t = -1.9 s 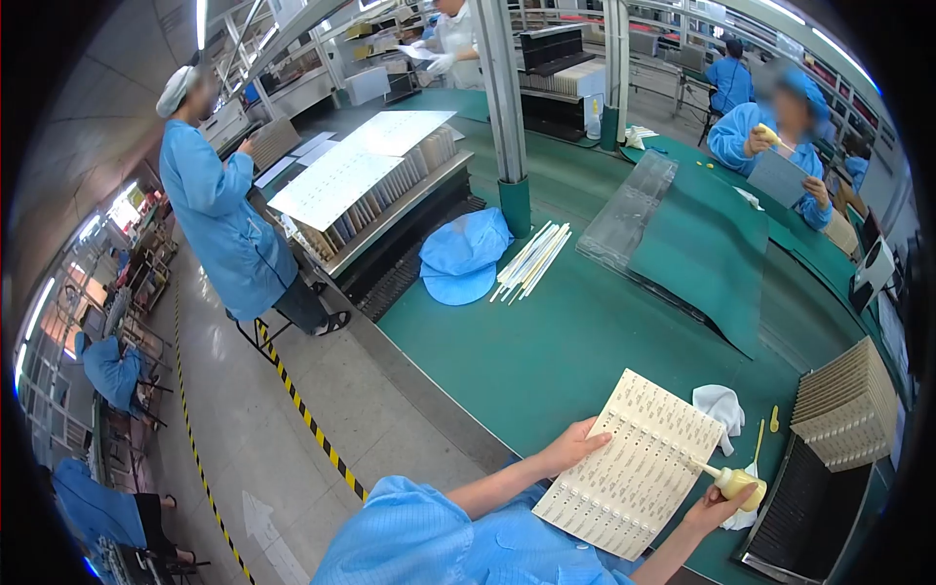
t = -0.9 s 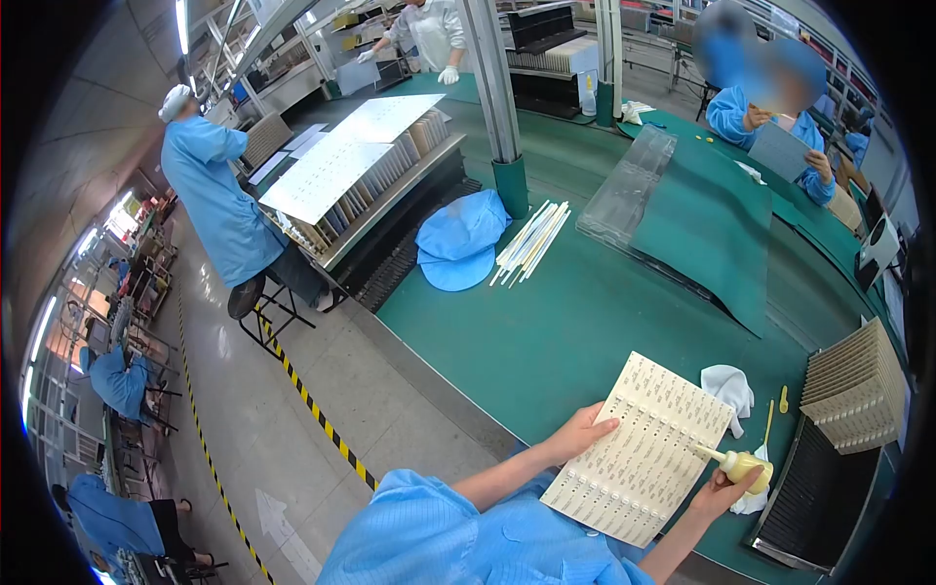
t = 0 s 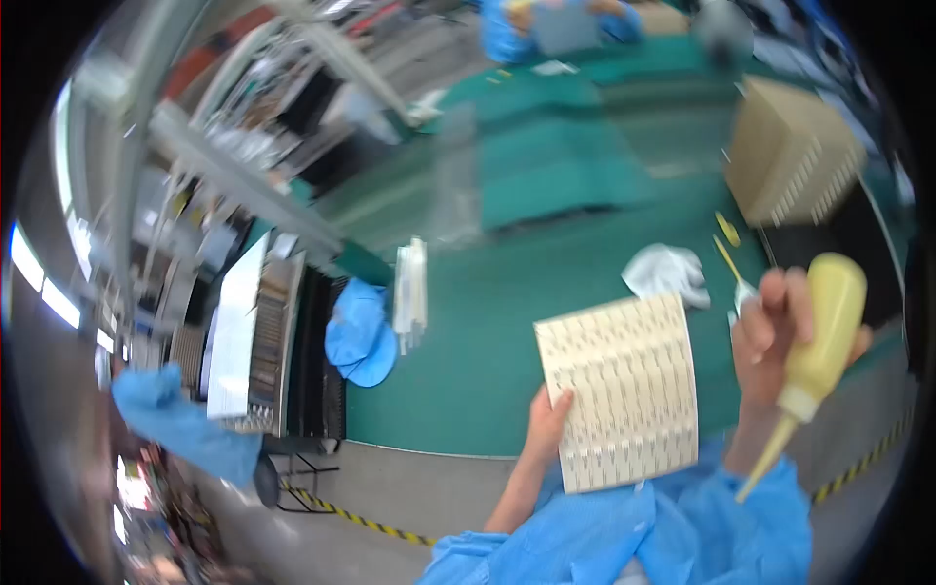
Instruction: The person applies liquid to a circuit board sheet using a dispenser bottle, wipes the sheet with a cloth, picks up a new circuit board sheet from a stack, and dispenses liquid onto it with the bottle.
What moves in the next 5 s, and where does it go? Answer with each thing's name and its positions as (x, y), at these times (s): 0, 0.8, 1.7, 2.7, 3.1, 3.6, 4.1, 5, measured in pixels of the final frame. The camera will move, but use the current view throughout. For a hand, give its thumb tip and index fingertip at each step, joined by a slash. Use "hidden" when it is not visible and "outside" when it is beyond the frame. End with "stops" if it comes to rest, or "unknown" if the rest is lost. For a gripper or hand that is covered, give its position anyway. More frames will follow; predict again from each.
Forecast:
yellow dispenser bottle: (822, 339) hidden (735, 339) (726, 351) (727, 354) (732, 356) (729, 360) (668, 336)
right hand: (862, 337)/(806, 331) (858, 315)/(829, 286) (761, 326)/(727, 315) (756, 337)/(723, 333) (756, 338)/(722, 335) (760, 342)/(730, 337) (752, 345)/(718, 340) (696, 329)/(655, 319)

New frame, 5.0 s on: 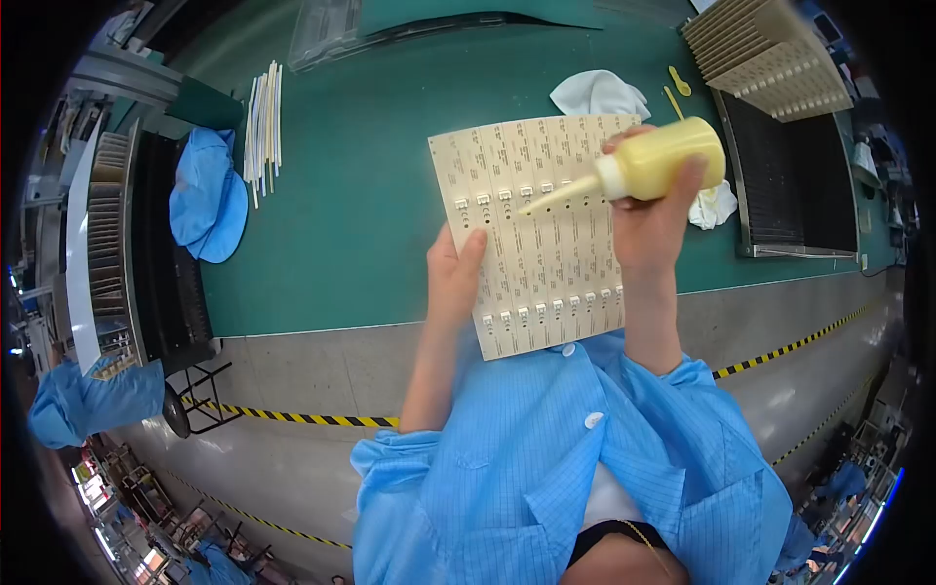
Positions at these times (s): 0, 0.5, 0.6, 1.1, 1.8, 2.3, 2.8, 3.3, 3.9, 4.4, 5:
yellow dispenser bottle: (654, 162) (572, 138) (565, 135) (560, 122) (564, 124) (554, 128) (551, 128) (548, 128) (552, 129) (558, 129) (591, 124)
right hand: (704, 161)/(630, 137) (577, 122)/(557, 113) (568, 120)/(553, 108) (577, 109)/(542, 109) (566, 113)/(549, 105) (541, 120)/(539, 109) unknown

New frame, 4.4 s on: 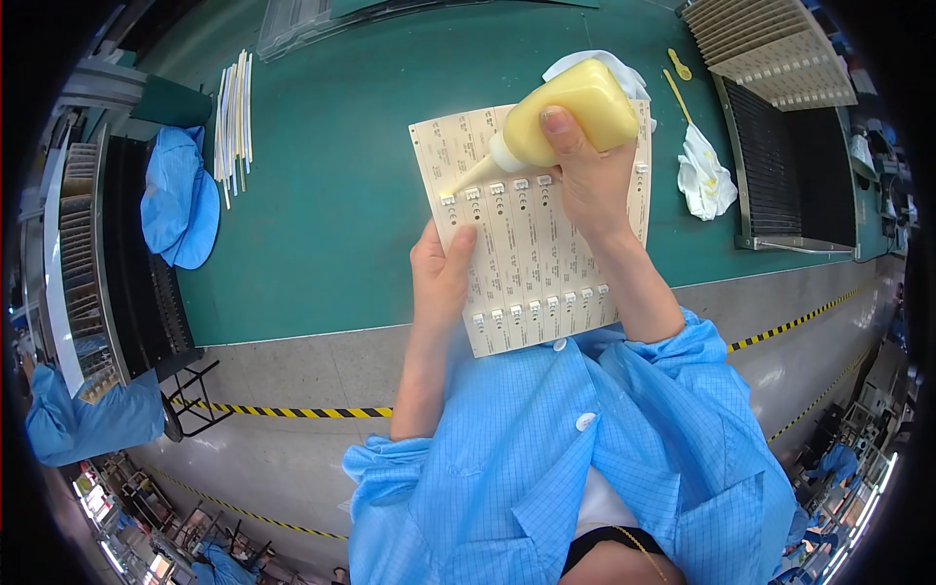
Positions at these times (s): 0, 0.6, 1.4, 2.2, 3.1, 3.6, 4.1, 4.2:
yellow dispenser bottle: (563, 117) (601, 112) (585, 118) (595, 123) (618, 122) stops
right hand: (543, 111)/(537, 108) (605, 91)/(589, 99) (572, 108)/(564, 104) (581, 117)/(574, 109) (616, 108)/(600, 104) (608, 110)/(593, 105) (618, 113)/(604, 103) (617, 113)/(604, 103)

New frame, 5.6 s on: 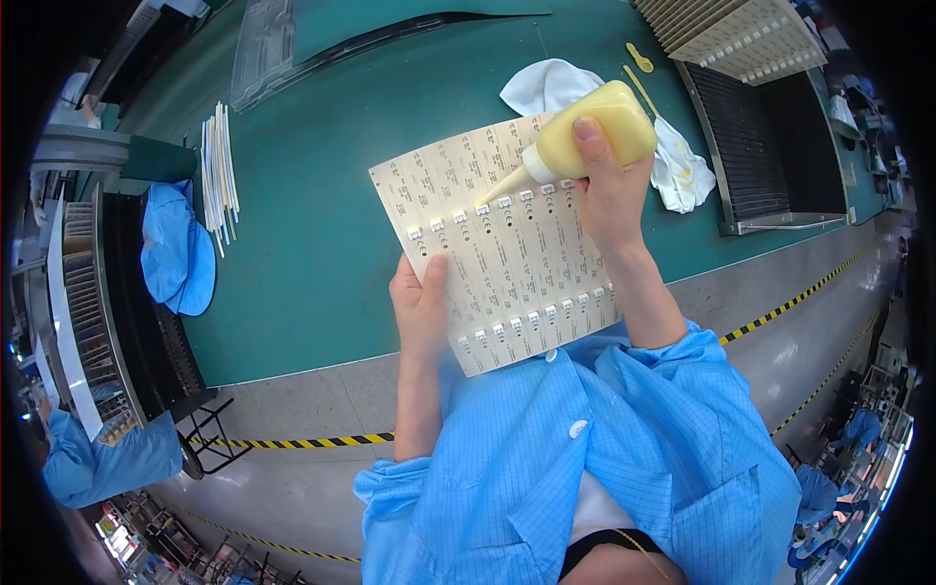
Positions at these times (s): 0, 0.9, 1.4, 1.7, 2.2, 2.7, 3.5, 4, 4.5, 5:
yellow dispenser bottle: (586, 135) (616, 130) (624, 130) (614, 131) (611, 132) (614, 134) (646, 129) (636, 133) (638, 134) (647, 132)
right hand: (582, 123)/(573, 117) (625, 113)/(606, 120) (631, 113)/(613, 118) (619, 115)/(603, 122) (612, 116)/(596, 124) (614, 118)/(606, 120) (655, 116)/(637, 119) (638, 118)/(626, 121) (637, 119)/(627, 123) (651, 117)/(631, 119)

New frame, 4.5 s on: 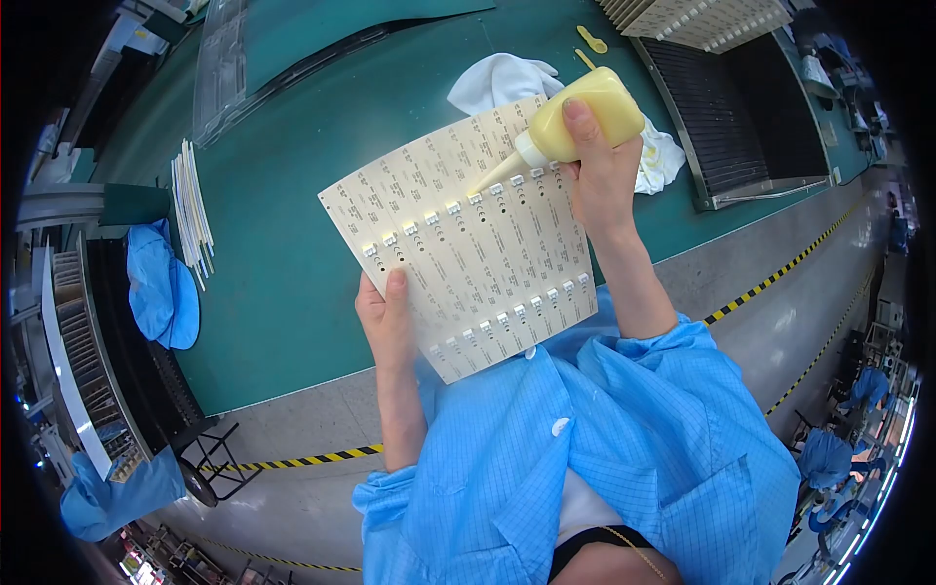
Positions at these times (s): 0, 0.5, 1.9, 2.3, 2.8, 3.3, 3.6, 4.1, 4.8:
yellow dispenser bottle: (578, 120) (586, 117) (600, 119) (603, 113) (615, 110) (626, 113) (621, 112) (623, 112) (640, 118)
right hand: (572, 105)/(566, 111) (586, 100)/(569, 105) (601, 104)/(591, 107) (598, 100)/(588, 103) (612, 94)/(598, 97) (632, 98)/(617, 103) (622, 98)/(609, 103) (621, 99)/(609, 103) (644, 102)/(630, 107)

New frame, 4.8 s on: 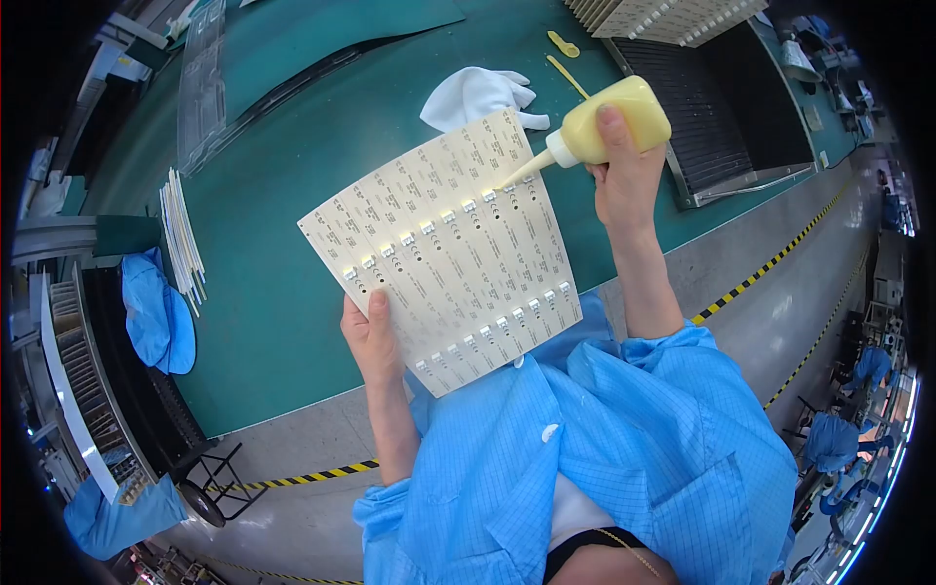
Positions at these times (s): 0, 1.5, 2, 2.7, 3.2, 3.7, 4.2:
yellow dispenser bottle: (605, 124) (609, 120) (635, 121) (630, 121) (627, 120) (627, 118) (657, 125)
right hand: (608, 107)/(596, 113) (602, 109)/(596, 106) (641, 105)/(624, 108) (634, 107)/(623, 110) (624, 107)/(616, 107) (615, 109)/(612, 103) (676, 113)/(648, 108)

